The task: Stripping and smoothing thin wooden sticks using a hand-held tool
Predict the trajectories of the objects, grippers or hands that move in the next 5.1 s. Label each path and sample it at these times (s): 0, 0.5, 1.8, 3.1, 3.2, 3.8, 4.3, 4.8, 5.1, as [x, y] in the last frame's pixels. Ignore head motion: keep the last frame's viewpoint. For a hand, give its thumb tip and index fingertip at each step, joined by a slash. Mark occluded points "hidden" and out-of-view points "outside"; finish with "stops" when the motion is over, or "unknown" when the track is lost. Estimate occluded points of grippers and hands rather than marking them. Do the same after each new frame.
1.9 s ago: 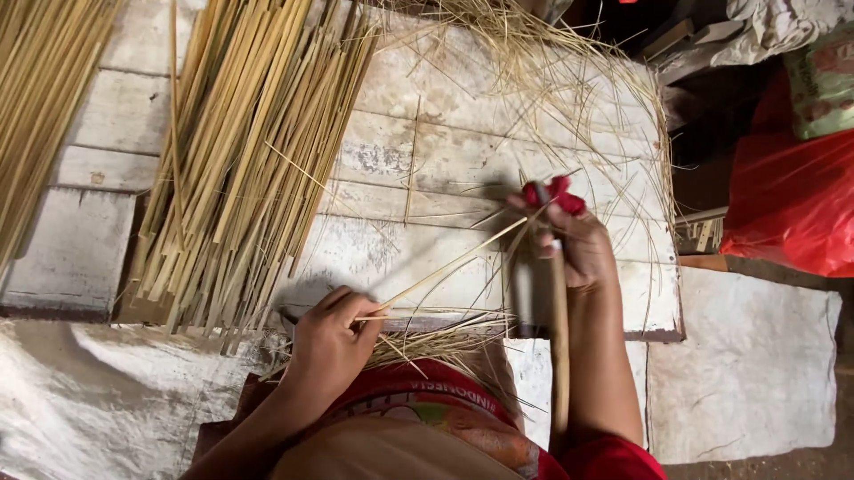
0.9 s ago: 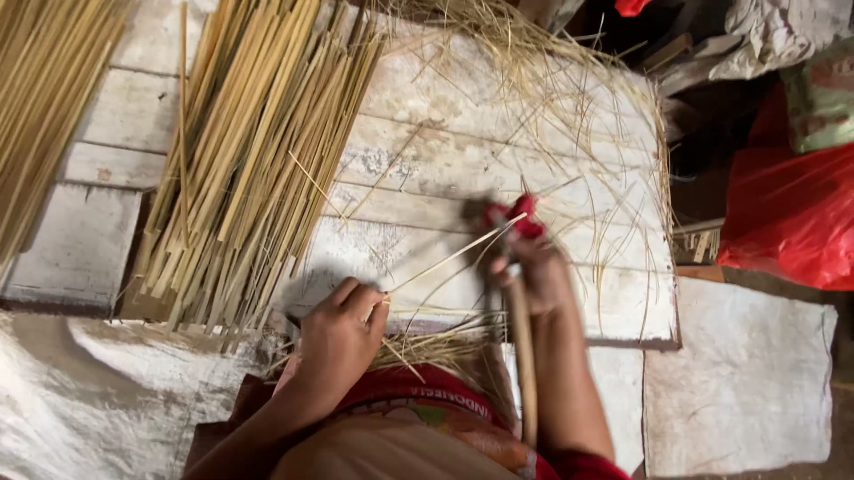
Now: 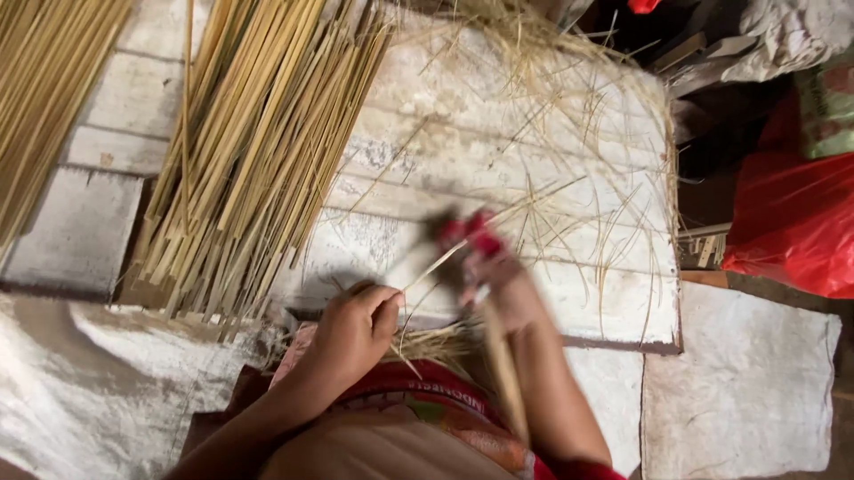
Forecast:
knife with long wooden handle: [496, 340] [497, 344] [477, 357] [521, 333] [576, 305] [565, 319] [506, 335] [474, 345] [528, 321]
red cloth: [472, 233] [475, 246] [447, 261] [499, 230] [565, 201] [553, 211] [474, 233] [441, 249] [514, 218]
thin bamboo stick: [404, 289] [411, 300] [466, 252] [464, 256] [475, 252] [463, 262] [428, 268] [401, 278] [434, 267]
left hand: [406, 300]/[406, 299] [414, 308]/[416, 308] [408, 303]/[414, 300] [391, 305]/[396, 300] [380, 315]/[385, 307] [373, 321]/[377, 314] [384, 295]/[387, 286] [385, 291]/[387, 287] [372, 310]/[374, 302]
right hand: [472, 263]/[469, 255] [470, 270]/[465, 264] [446, 286]/[437, 280] [492, 246]/[485, 256] [562, 223]/[557, 229] [547, 235]/[543, 207] [472, 256]/[462, 230] [438, 272]/[436, 270] [496, 241]/[493, 243]

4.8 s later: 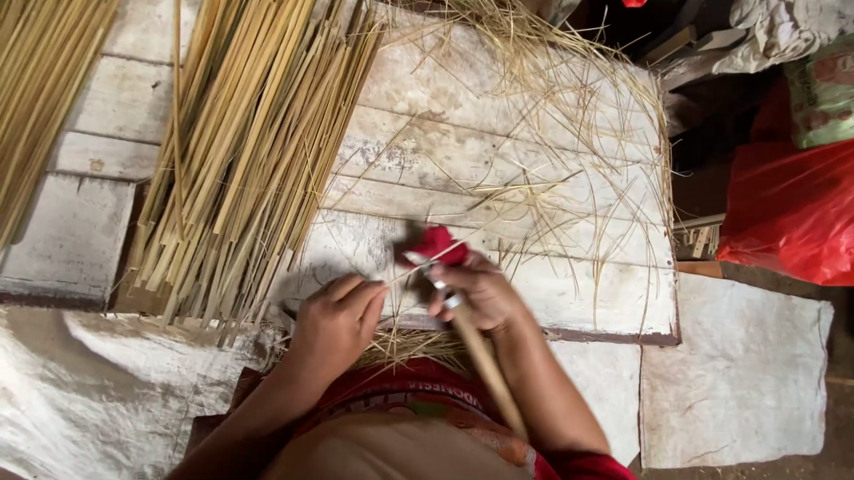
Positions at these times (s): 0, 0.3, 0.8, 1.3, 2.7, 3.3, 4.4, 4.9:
knife with long wooden handle: [474, 344] [526, 318] [532, 322] [541, 312] [350, 248] [470, 337] [590, 294] [613, 277]
red cloth: [438, 248] [509, 215] [518, 213] [532, 209] [291, 132] [448, 240] [605, 172] [633, 165]
thin bamboo stick: [398, 279] [431, 266] [375, 306] [355, 311] [72, 162] stops
left hand: [382, 293]/[384, 288] [369, 312]/[372, 304] [385, 307]/[385, 306] [363, 318]/[364, 311] [147, 140]/[138, 148] [174, 161]/[175, 165] [381, 300]/[386, 286] [388, 309]/[396, 300]
right hand: [435, 272]/[433, 270] [492, 239]/[490, 241] [511, 240]/[503, 228] [524, 231]/[518, 215] [287, 157]/[283, 154] [442, 259]/[431, 248] [575, 201]/[568, 173] [595, 179]/[592, 172]

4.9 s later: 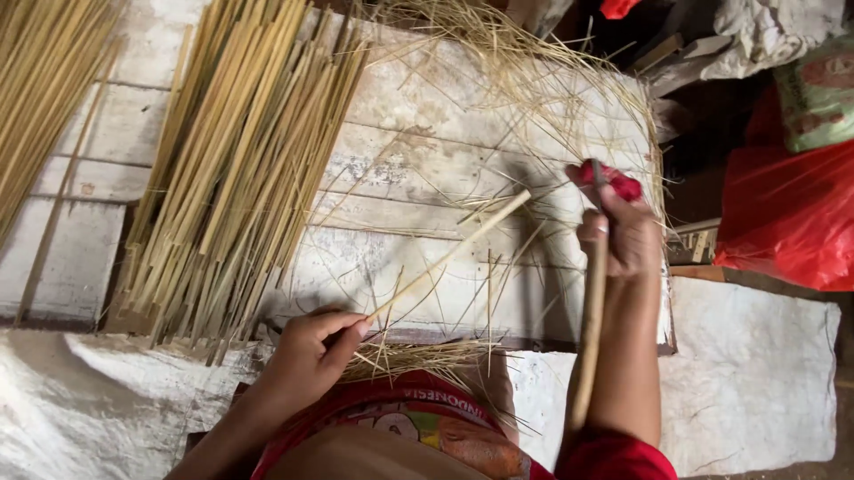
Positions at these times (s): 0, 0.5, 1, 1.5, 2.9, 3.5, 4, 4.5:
knife with long wooden handle: [594, 293] [559, 309] [472, 300] [405, 288] [400, 265] [380, 262] stops
red cloth: [611, 181] [548, 203] [461, 172] [455, 257] [479, 264] [477, 280] [443, 295] [444, 323]
thin bamboo stick: [443, 259] [453, 275] [422, 258] [374, 167] [371, 159] stops
left hand: [369, 331]/[378, 321] [372, 339]/[378, 336] [477, 300]/[454, 275] [450, 263]/[438, 254] [412, 213]/[384, 214] [487, 267]/[464, 254] [427, 284]/[431, 279] [431, 349]/[433, 329]
right hand: [575, 196]/[572, 188] [539, 217]/[529, 203] [432, 192]/[424, 178] [450, 318]/[450, 298] [464, 278]/[451, 313] [445, 320]/[458, 340] [437, 326]/[470, 343] [448, 328]/[446, 362]

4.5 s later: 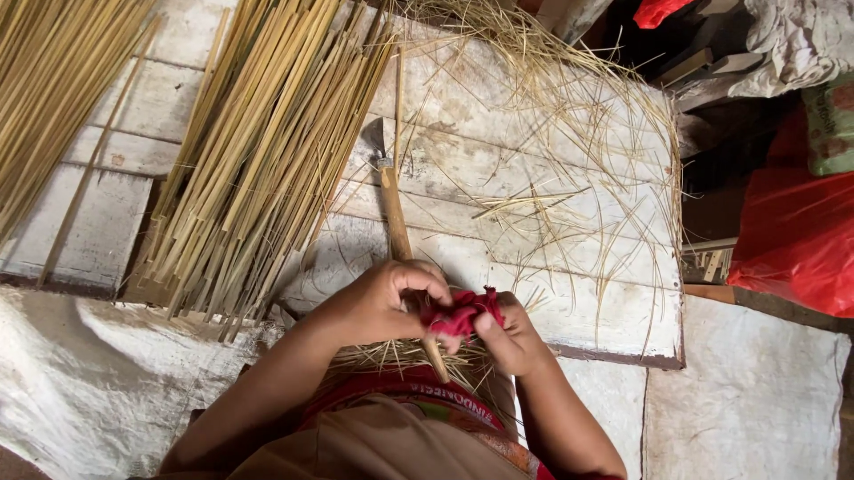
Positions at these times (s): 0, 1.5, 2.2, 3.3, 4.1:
red cloth: [463, 312] [469, 287] [477, 289] [463, 278] [414, 158]
left hand: [449, 336]/[452, 317] [451, 300]/[458, 297] [482, 307]/[490, 300] [421, 204]/[496, 197] [376, 254]/[377, 242]
right hand: [468, 317]/[461, 352] [447, 327]/[451, 326] [465, 310]/[465, 321] [456, 342]/[456, 326] [371, 204]/[408, 186]

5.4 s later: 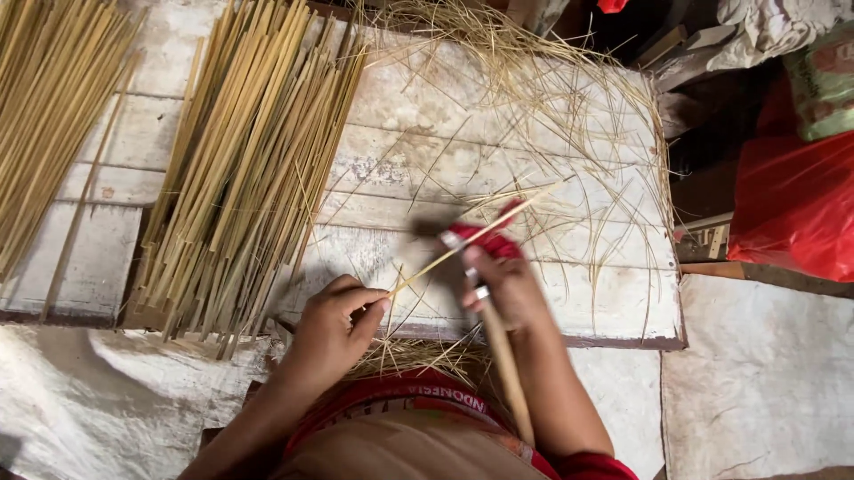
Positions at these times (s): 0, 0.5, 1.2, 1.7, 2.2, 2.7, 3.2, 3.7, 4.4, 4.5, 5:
knife with long wooden handle: [496, 336] [547, 294] [574, 283] [520, 313] [478, 336] [541, 308] [561, 286] [539, 287] [536, 293] [450, 342] [528, 292]
red cloth: [488, 237] [559, 185] [599, 166] [515, 214] [464, 224] [553, 186] [588, 165] [535, 179] [545, 165] [425, 244] [541, 169]
thin bamboo stick: [467, 243] [436, 250] [423, 244] [442, 257] [435, 232] [422, 247] [424, 240] [428, 249] [418, 234] [419, 231] [411, 237]
left hand: [383, 307]/[390, 298] [359, 319]/[366, 308] [348, 325]/[354, 311] [366, 326]/[374, 313] [372, 311]/[376, 302] [359, 318]/[363, 308] [360, 314]/[360, 309] [356, 314]/[359, 307] [354, 315]/[361, 301] [362, 308]/[368, 295] [350, 309]/[354, 295]
right hand: [460, 250]/[454, 245] [534, 198]/[524, 185] [559, 194]/[553, 184] [491, 232]/[480, 220] [449, 259]/[441, 253] [521, 234]/[522, 201] [557, 189]/[550, 154] [520, 198]/[508, 173] [518, 209]/[513, 170] [435, 274]/[422, 254] [512, 199]/[501, 172]

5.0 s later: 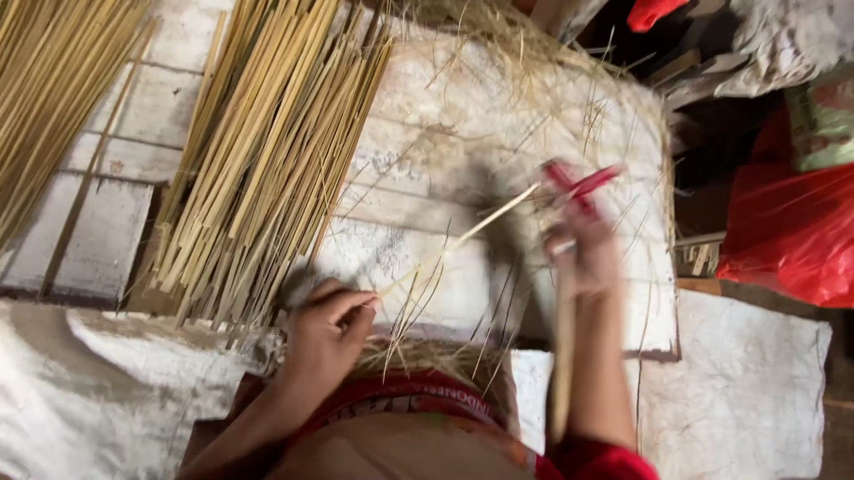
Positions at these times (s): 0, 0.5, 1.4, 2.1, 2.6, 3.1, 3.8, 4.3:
knife with long wooden handle: [564, 307] [579, 304] [537, 326] [495, 347] [514, 340] [527, 345] [535, 333] [553, 313]
red cloth: [578, 185] [595, 188] [534, 221] [475, 247] [506, 239] [525, 249] [542, 235] [553, 211]
thin bamboo stick: [454, 244] [455, 248] [437, 262] [363, 323] [360, 329] [347, 161] [435, 251] [455, 270]
left hand: [375, 310]/[379, 296] [372, 310]/[373, 297] [364, 304]/[364, 293] [397, 309]/[400, 304] [394, 314]/[396, 310] [343, 130]/[357, 113] [314, 279]/[320, 244] [389, 320]/[397, 316]
right hand: [546, 213]/[536, 184] [560, 221]/[555, 182] [509, 241]/[496, 222] [455, 272]/[439, 247] [490, 256]/[479, 234] [517, 272]/[502, 239] [522, 248]/[508, 244] [522, 231]/[517, 217]

